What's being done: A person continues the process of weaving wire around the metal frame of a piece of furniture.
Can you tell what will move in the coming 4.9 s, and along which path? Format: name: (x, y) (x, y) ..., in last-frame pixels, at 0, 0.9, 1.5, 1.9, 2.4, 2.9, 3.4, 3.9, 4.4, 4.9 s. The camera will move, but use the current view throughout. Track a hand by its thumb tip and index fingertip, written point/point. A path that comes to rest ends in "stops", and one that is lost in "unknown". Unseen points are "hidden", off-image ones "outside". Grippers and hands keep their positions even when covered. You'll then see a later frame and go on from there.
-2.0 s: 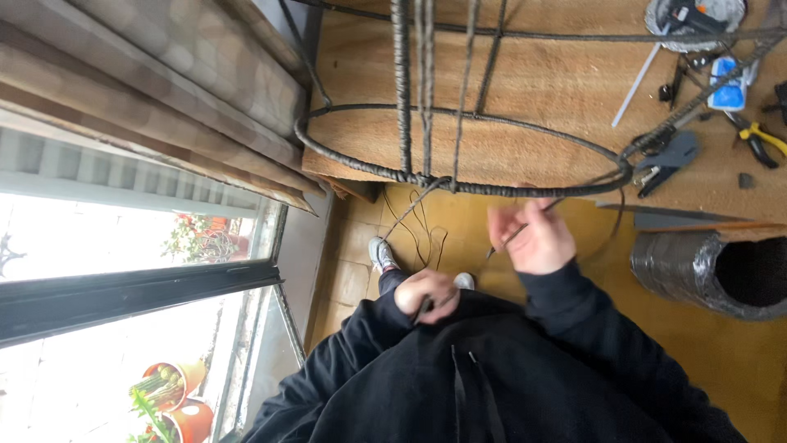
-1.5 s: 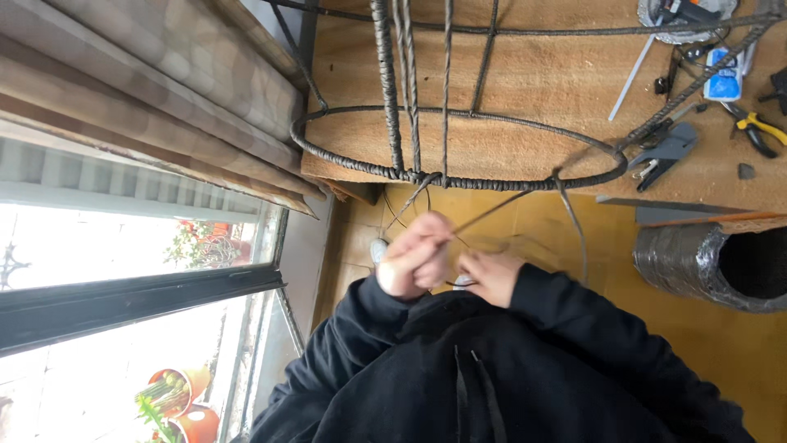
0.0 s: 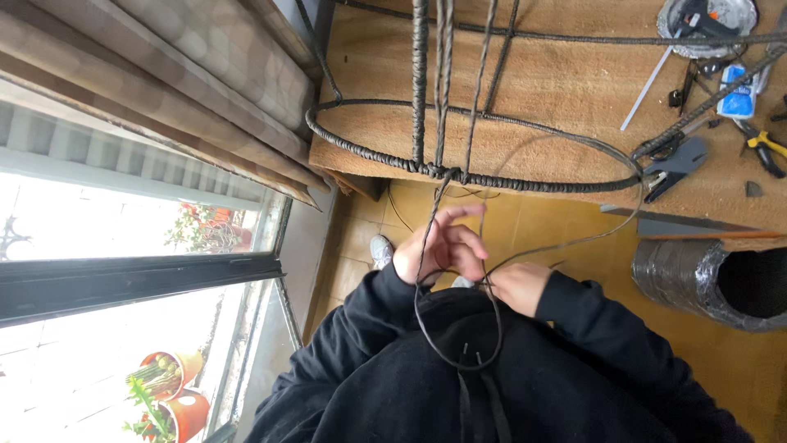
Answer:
long dark weaving cord: (484, 277) (474, 271) (504, 302) (457, 231) (487, 229) (412, 272) (458, 218) (462, 209) (445, 234) (448, 227)
left hand: (431, 224)/(477, 208) (506, 204)/(521, 197) (489, 317)/(479, 304) (435, 242)/(453, 235) (461, 293)/(461, 285) (426, 187)/(377, 149) (447, 223)/(466, 220) (461, 223)/(459, 224) (403, 270)/(411, 286) (388, 274)/(386, 287)
right hand: (491, 288)/(502, 290) (477, 288)/(479, 284) (505, 265)/(486, 252) (468, 276)/(471, 259) (466, 229)/(479, 238) (409, 302)/(404, 305) (546, 209)/(534, 227) (465, 185)/(462, 169) (502, 174)/(472, 172) (488, 188)/(483, 175)

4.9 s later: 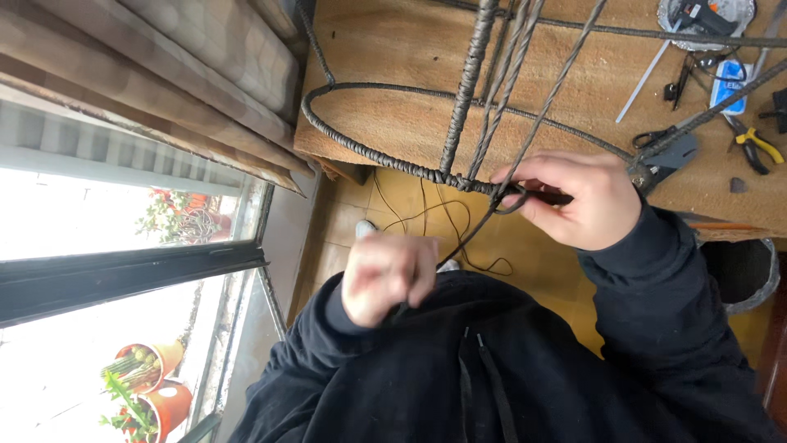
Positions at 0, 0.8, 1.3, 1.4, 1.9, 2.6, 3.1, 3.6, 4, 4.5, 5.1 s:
round metal furniture frame: (494, 79) (499, 80) (501, 83) (498, 86) (508, 83) (508, 69) (527, 54) (514, 58) (525, 52) (525, 52) (515, 57)
long dark weaving cord: (467, 239) (522, 212) (543, 160) (545, 153) (533, 240) (499, 228) (501, 226) (538, 229) (535, 230) (503, 209) (490, 220)
left hand: (404, 292)/(396, 300) (523, 222)/(529, 256) (558, 168)/(546, 196) (556, 159)/(531, 183) (531, 271)/(521, 293) (496, 270)/(491, 253) (491, 276)/(475, 264) (569, 164)/(564, 184) (527, 293)/(553, 239) (517, 259)/(508, 247) (489, 194)/(453, 139)
right hand: (506, 195)/(501, 181) (516, 194)/(516, 193) (503, 199)/(528, 201) (504, 196)/(539, 208) (511, 191)/(501, 181) (491, 175)/(498, 163) (511, 161)/(514, 166) (511, 199)/(524, 207) (590, 198)/(568, 204) (512, 214)/(485, 203) (497, 236)/(490, 232)

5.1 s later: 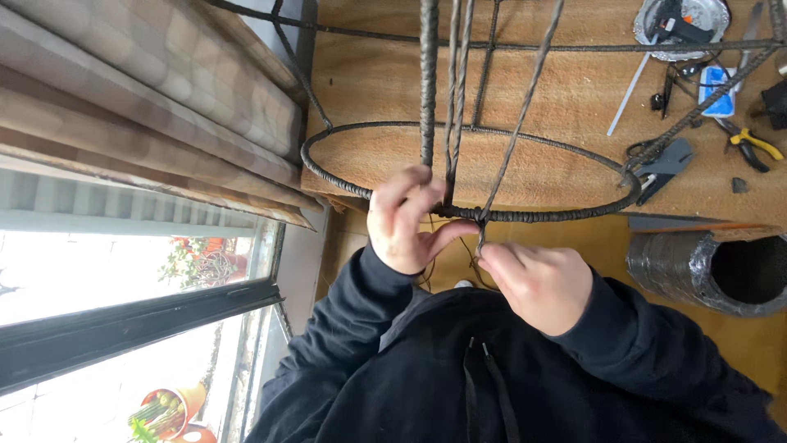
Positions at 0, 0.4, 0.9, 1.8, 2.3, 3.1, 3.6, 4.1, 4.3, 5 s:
round metal furniture frame: (482, 98) (481, 105) (490, 108) (495, 111) (496, 107) (504, 93) (507, 85) (504, 92) (501, 95) (480, 147)
long dark weaving cord: (481, 244) (515, 207) (534, 198) (533, 213) (522, 226) (590, 2) (510, 200) (551, 199) (582, 189) (598, 210)
left hand: (476, 220)/(434, 176) (479, 224)/(478, 205) (487, 222)/(486, 211) (510, 226)/(439, 161) (493, 239)/(431, 171) (520, 236)/(447, 176) (510, 231)/(448, 168) (509, 245)/(433, 179) (503, 255)/(429, 191) (462, 297)/(396, 257)
right hand: (489, 258)/(483, 256) (533, 212)/(507, 235) (516, 204)/(500, 184) (510, 211)/(509, 216) (493, 226)/(490, 226) (591, 8)/(558, 22) (507, 200)/(496, 193) (580, 180)/(572, 213) (620, 187)/(593, 207) (586, 218)/(596, 206)

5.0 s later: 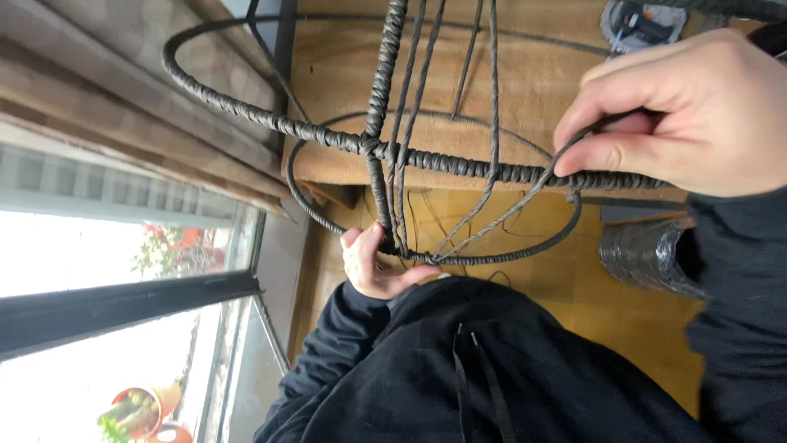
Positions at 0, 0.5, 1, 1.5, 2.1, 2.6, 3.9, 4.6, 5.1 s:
round metal furniture frame: (455, 117) (434, 140) (454, 130) (446, 155) (446, 141) (445, 59) (447, 96) stops
long dark weaving cord: (559, 158) (489, 197) (496, 193) (476, 225) (475, 257) (453, 155) (442, 265) (473, 246) (471, 264)
left hand: (440, 271)/(376, 229) (324, 299)/(344, 267) (505, 189)/(442, 200) (485, 227)/(462, 236) (467, 271)/(444, 263) (432, 167)/(425, 165) (460, 226)/(479, 232) (462, 284)/(467, 296) (449, 263)/(459, 264)
right hand: (548, 164)/(558, 155) (483, 194)/(479, 207) (466, 122)/(486, 145) (447, 244)/(453, 239) (525, 170)/(558, 144) (477, 110)/(515, 93) (443, 300)/(446, 301) (475, 251)/(446, 261) (514, 237)/(469, 231)

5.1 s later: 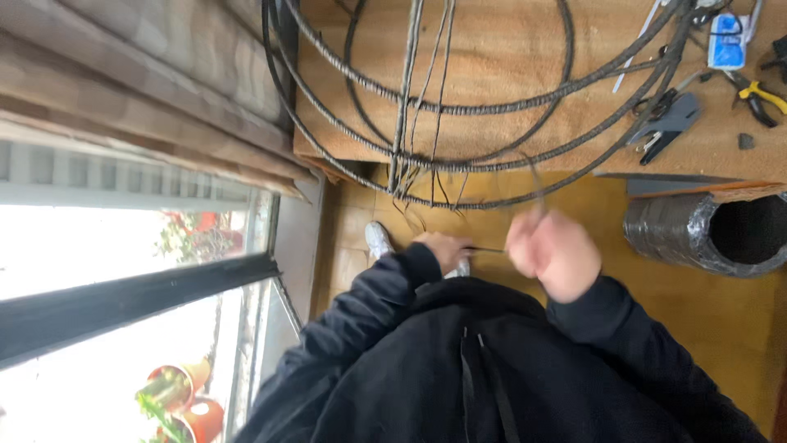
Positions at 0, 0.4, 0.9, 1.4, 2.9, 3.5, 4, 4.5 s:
long dark weaving cord: (494, 250) (486, 213) (513, 230) (482, 216) (503, 237) (532, 260) (501, 251) (481, 242)
left hand: (470, 249)/(480, 249) (496, 265)/(492, 270) (526, 281)/(510, 299) (465, 176)/(508, 176) (481, 273)/(467, 293) (501, 277)/(492, 276) (489, 256)/(494, 237) (481, 236)/(495, 228)
right hand: (542, 222)/(492, 216) (513, 223)/(490, 226) (548, 178)/(494, 196) (488, 240)/(482, 231) (527, 187)/(506, 205) (581, 227)/(557, 259) (509, 270)/(496, 272) (510, 276)/(504, 283)

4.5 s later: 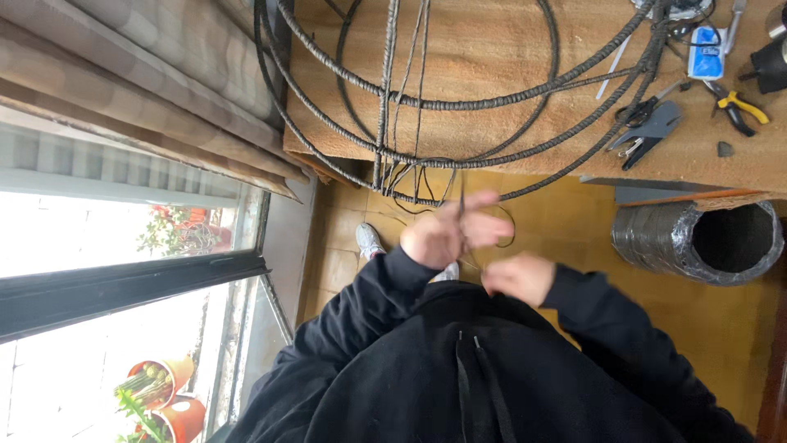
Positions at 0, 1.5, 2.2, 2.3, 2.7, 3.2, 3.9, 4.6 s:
long dark weaving cord: (465, 240) (412, 209) (416, 195) (415, 195) (430, 42) outside outside outside
left hand: (464, 233)/(478, 226) (413, 213)/(400, 196) (383, 215)/(409, 191) (384, 195)/(427, 189) outside unknown
right hand: (494, 276)/(488, 283) (414, 201)/(418, 195) (435, 197)/(432, 189) (450, 200)/(432, 186) (446, 148)/(446, 132) (464, 23)/(477, 11) outside outside

